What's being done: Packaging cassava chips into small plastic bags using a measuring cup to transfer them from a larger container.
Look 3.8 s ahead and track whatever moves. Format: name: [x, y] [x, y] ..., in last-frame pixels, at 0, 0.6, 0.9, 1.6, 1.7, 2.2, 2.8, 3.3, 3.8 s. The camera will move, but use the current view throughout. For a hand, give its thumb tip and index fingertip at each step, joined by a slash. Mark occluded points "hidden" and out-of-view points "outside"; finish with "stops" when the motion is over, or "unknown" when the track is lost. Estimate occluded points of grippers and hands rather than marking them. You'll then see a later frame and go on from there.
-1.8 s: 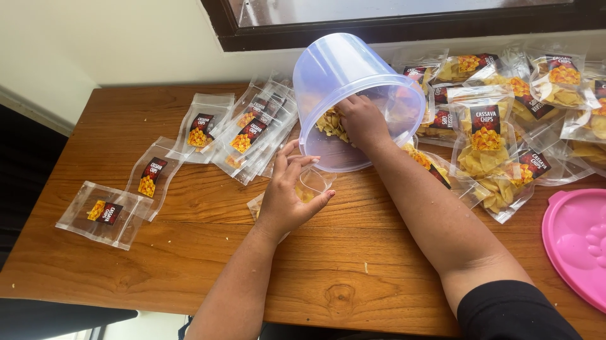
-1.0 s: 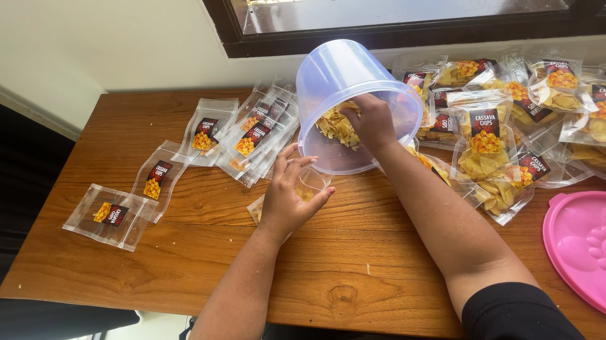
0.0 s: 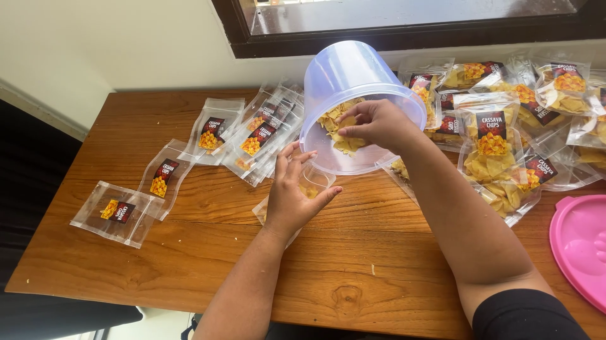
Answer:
handful of yellow cassava chips: [348, 130] [318, 166] [315, 172] hidden hidden hidden hidden hidden hidden
left hand: [342, 190]/[316, 155] [339, 184]/[312, 158] [340, 185]/[313, 162] [340, 186]/[314, 161] [341, 187]/[314, 161] [334, 179]/[305, 153] stops
right hand: [341, 137]/[339, 121] [310, 161]/[317, 152] [305, 162]/[317, 160] [318, 159]/[321, 160] [318, 163]/[314, 158] [353, 143]/[356, 140] [344, 153]/[340, 147] [322, 136]/[328, 110] [322, 136]/[326, 110]

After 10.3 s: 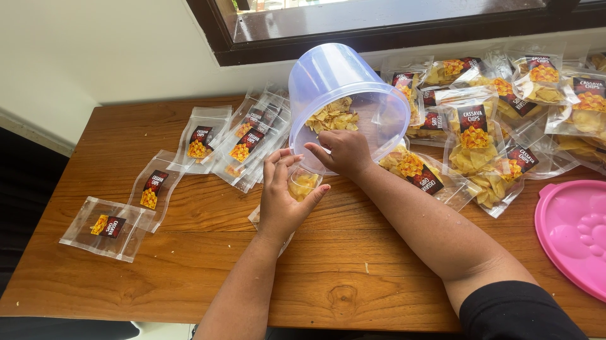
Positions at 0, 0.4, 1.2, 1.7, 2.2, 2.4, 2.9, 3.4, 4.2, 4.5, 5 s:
right hand: [309, 143]/[329, 151] [307, 143]/[326, 147] [307, 143]/[307, 122] [307, 143]/[308, 118] [313, 142]/[312, 127] [315, 142]/[313, 129] [323, 138]/[328, 135] [333, 130]/[320, 112] [332, 130]/[324, 116] [333, 126]/[329, 119] [329, 131]/[328, 118]

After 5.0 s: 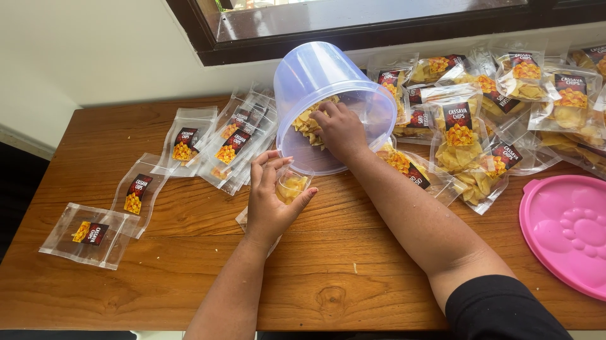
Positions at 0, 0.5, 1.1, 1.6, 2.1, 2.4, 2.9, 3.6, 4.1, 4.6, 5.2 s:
clear zip bag with cassava chips label: [287, 194] [287, 194] [288, 194] [288, 194] [287, 194] [288, 194] [288, 193] [288, 194] [287, 193] [286, 194] [271, 190]
handful of yellow cassava chips: hidden hidden hidden hidden hidden hidden [326, 116] [307, 156] [294, 178] hidden hidden
left hand: [317, 189]/[291, 160] [317, 190]/[291, 160] [318, 190]/[292, 161] [318, 189]/[292, 161] [317, 190]/[292, 161] [317, 190]/[291, 162] [317, 190]/[292, 161] [320, 190]/[291, 161] [318, 191]/[290, 161] [318, 190]/[289, 162] [301, 181]/[271, 154]
right hand: [317, 130]/[315, 117] [327, 129]/[318, 118] [324, 129]/[311, 119] [321, 129]/[320, 121] [318, 129]/[319, 121] [319, 125]/[320, 119] [322, 118]/[322, 109] [307, 157]/[305, 148] [296, 178]/[292, 169] [312, 173]/[291, 168] [333, 152]/[339, 151]

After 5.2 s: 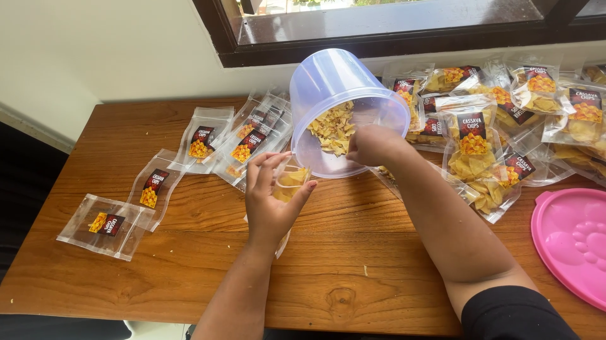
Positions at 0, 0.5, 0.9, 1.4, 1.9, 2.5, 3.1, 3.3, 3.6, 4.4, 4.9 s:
clear zip bag with cassava chips label: [287, 190] [291, 189] [296, 186] [294, 186] [290, 190] [299, 195] [299, 196] [300, 195] [300, 194] [295, 189] [294, 196]
handful of yellow cassava chips: hidden hidden hidden hidden hidden [339, 111] [315, 163] [310, 177] hidden hidden hidden
left hand: [317, 183]/[288, 155] [305, 196]/[280, 156] [313, 195]/[282, 152] [312, 194]/[281, 154] [318, 187]/[284, 146] [329, 194]/[297, 153] [330, 195]/[296, 152] [331, 196]/[297, 154] [328, 194]/[293, 153] [318, 196]/[273, 151] [297, 197]/[270, 149]
right hand: [345, 157]/[350, 156] [343, 150]/[325, 126] [330, 145]/[313, 120] [331, 135]/[322, 120] [332, 125]/[330, 114] [336, 118]/[340, 107] [313, 177]/[309, 160] [313, 178]/[306, 163] [330, 176]/[319, 172] [394, 191]/[392, 187] [398, 205]/[396, 198]

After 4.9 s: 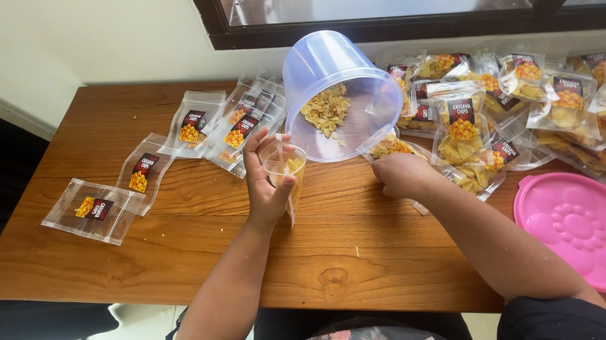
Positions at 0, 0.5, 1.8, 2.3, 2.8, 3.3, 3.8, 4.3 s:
clear zip bag with cassava chips label: [288, 178] [288, 190] [315, 195] [329, 198] [338, 210] outside [533, 55] [533, 55]
left hand: [292, 177]/[265, 131] [263, 177]/[271, 132] [308, 163]/[305, 164] [311, 169]/[299, 176] [325, 177]/[318, 181] [305, 160]/[302, 152] [261, 151]/[239, 134] [256, 156]/[236, 149]
right hand: [390, 190]/[387, 184] [363, 124]/[354, 115] [315, 163]/[320, 163] [320, 166]/[327, 170] [347, 177]/[360, 184] outside [585, 54]/[594, 56] outside/[586, 93]

